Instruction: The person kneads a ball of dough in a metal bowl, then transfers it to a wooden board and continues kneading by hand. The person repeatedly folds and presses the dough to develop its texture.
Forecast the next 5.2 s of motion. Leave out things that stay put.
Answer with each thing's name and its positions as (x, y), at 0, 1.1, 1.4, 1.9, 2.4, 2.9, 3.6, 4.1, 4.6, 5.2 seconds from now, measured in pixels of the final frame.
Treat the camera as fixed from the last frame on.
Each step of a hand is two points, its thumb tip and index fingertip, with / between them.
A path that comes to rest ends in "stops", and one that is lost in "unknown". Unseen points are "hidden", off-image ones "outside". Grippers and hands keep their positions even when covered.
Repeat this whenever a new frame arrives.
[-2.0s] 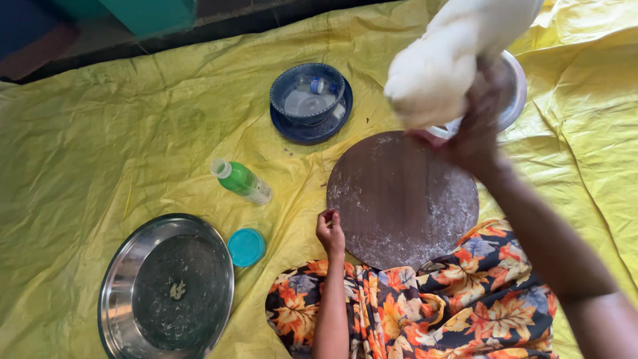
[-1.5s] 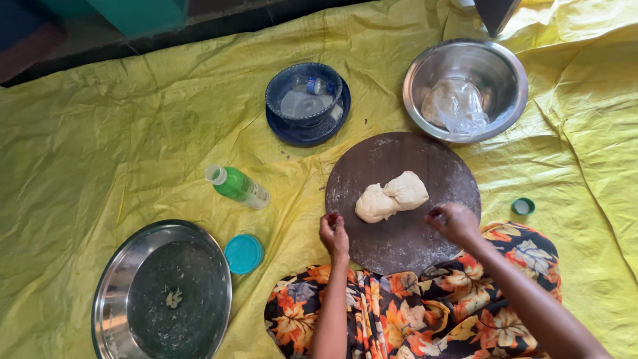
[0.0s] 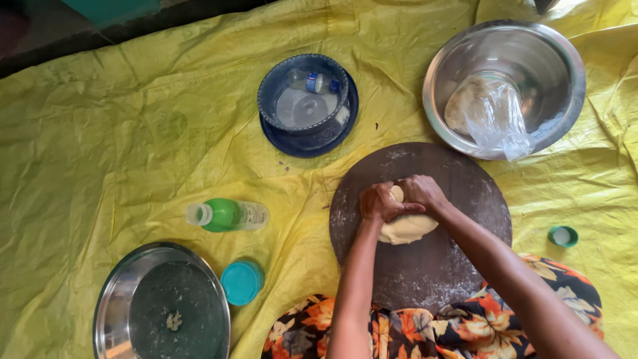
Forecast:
pale lump of kneaded dough: (405, 217) (403, 218) (410, 235) (403, 251) (410, 243) (395, 121) (402, 301) (418, 294) (418, 294) (434, 236)
left hand: (423, 210)/(392, 186) (417, 207)/(396, 192) (438, 269)/(414, 235) (317, 222)/(319, 219) (304, 228)/(324, 211) (313, 226)/(332, 218) (304, 229)/(328, 220) (325, 224)/(334, 224) (363, 231)/(390, 206) (427, 205)/(389, 192)
right hand: (400, 201)/(400, 188) (407, 209)/(406, 190) (420, 259)/(420, 231) (421, 270)/(373, 215) (402, 246)/(409, 216) (392, 122)/(417, 92) (414, 295)/(400, 266) (416, 262)/(412, 253) (424, 249)/(424, 229) (446, 169)/(450, 158)

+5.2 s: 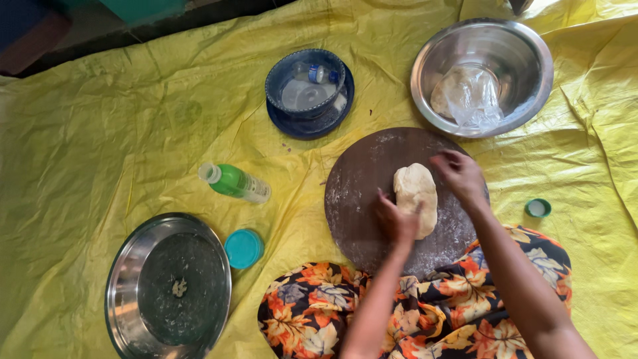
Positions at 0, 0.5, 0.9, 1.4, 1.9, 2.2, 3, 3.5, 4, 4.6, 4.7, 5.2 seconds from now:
pale lump of kneaded dough: (416, 199) (415, 187) (427, 217) (418, 223) (412, 212) (420, 211) (410, 215) (417, 217) (405, 208) (412, 241) (401, 193) (390, 193)
left hand: (420, 196)/(385, 187) (435, 221)/(406, 201) (443, 227)/(396, 204) (418, 225)/(414, 177) (392, 192)/(392, 189) (412, 211)/(407, 190) (386, 223)/(383, 200) (412, 247)/(399, 207) (387, 218)/(388, 199) (402, 236)/(400, 208) (377, 170)/(387, 137) (386, 211)/(377, 188)
right hand: (434, 161)/(439, 154) (404, 173)/(409, 158) (432, 217)/(429, 195) (415, 224)/(415, 184) (406, 198)/(407, 182) (417, 216)/(414, 188) (401, 213)/(397, 195) (420, 250)/(407, 202) (412, 230)/(403, 194) (421, 235)/(414, 204) (425, 189)/(411, 146) (412, 211)/(398, 182)

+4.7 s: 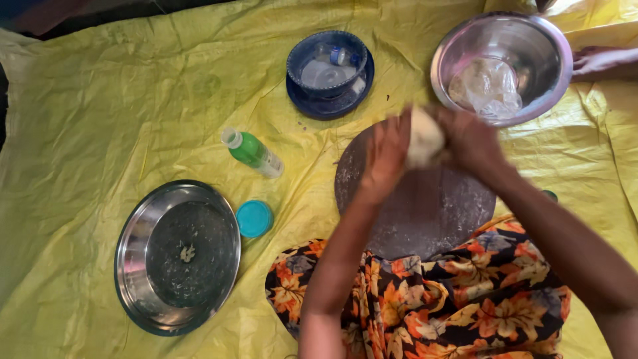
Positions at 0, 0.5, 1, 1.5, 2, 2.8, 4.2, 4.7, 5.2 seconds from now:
pale lump of kneaded dough: (422, 138) (407, 169) (403, 159) (405, 185) (421, 152) (407, 181) (445, 101) (404, 186) (397, 183)
left hand: (390, 140)/(405, 105) (394, 187)/(386, 164) (346, 193)/(328, 190) (343, 192)/(324, 188) (344, 194)/(325, 190) (375, 195)/(354, 184) (324, 195)/(320, 194) (336, 198)/(327, 196) (350, 200)/(342, 196)
right hand: (435, 162)/(427, 117) (419, 189)/(407, 160) (379, 148)/(395, 138) (373, 181)/(394, 171) (390, 161)/(412, 135) (408, 201)/(424, 154) (434, 140)/(459, 108) (434, 215)/(427, 201) (387, 205)/(366, 177)

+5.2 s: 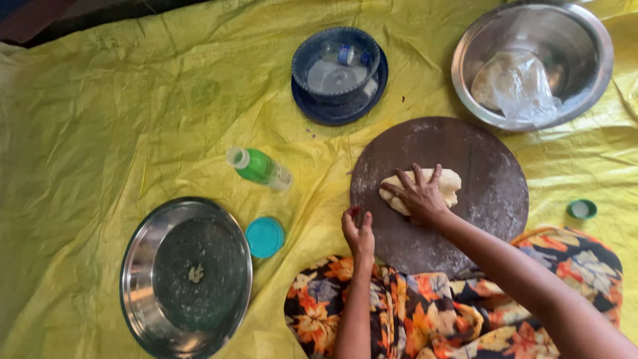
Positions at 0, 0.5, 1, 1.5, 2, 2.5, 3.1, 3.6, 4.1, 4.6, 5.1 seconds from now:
pale lump of kneaded dough: (420, 190) (427, 184) (480, 144) (432, 186) (422, 198) (423, 196) (431, 208) (431, 142) (444, 190) (427, 169) (432, 170)
left hand: (368, 212)/(359, 207) (360, 209)/(351, 205) (353, 208)/(345, 204) (357, 204)/(348, 199) (400, 177)/(388, 167) (423, 166)/(408, 170) (431, 232)/(417, 203) (422, 161)/(411, 127) (415, 213)/(418, 196) (410, 174)/(411, 149) (413, 166)/(420, 152)
right hand: (409, 215)/(385, 185) (408, 183)/(402, 175) (473, 174)/(489, 143) (398, 243)/(399, 234) (448, 185)/(458, 167) (416, 171)/(422, 172) (436, 228)/(440, 198) (437, 156)/(441, 127) (469, 216)/(462, 205) (422, 179)/(420, 146) (442, 167)/(425, 151)

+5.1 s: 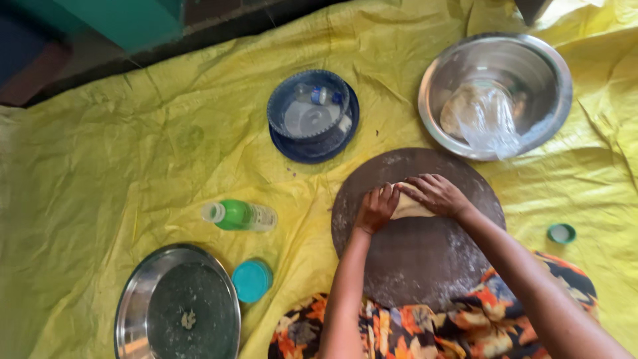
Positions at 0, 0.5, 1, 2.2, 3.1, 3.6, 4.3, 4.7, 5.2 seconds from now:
pale lump of kneaded dough: (408, 202) (411, 215) (405, 212) (407, 229) (408, 215) (415, 249) (413, 246) (411, 242) (416, 270)
left hand: (391, 199)/(395, 186) (411, 243)/(400, 217) (389, 222)/(395, 192) (406, 246)/(401, 218) (400, 203)/(399, 195) (425, 280)/(412, 254) (436, 265)/(398, 230) (418, 211)/(393, 216) (426, 256)/(404, 256)
right hand: (417, 199)/(399, 185) (419, 249)/(416, 220) (408, 232)/(400, 192) (423, 254)/(420, 216) (416, 205)/(409, 193) (436, 275)/(430, 249) (409, 258)/(404, 233) (402, 229)/(400, 218) (411, 255)/(418, 254)

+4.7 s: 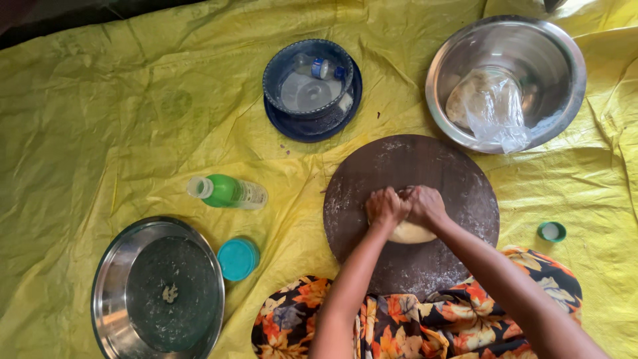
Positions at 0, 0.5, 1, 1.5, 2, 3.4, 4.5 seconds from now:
pale lump of kneaded dough: (409, 221) (412, 248) (436, 167) (400, 199) (397, 204) (399, 194) (395, 189)
left hand: (420, 192)/(393, 194) (423, 236)/(401, 235) (441, 233)/(410, 204) (371, 226)/(387, 214) (380, 220)/(389, 185) (387, 184)/(387, 169) (403, 202)/(383, 172)
right hand: (402, 208)/(400, 197) (408, 235)/(415, 234) (424, 215)/(441, 197) (432, 224)/(424, 198) (416, 220)/(398, 182) (392, 184)/(395, 165) (387, 191)/(394, 172)

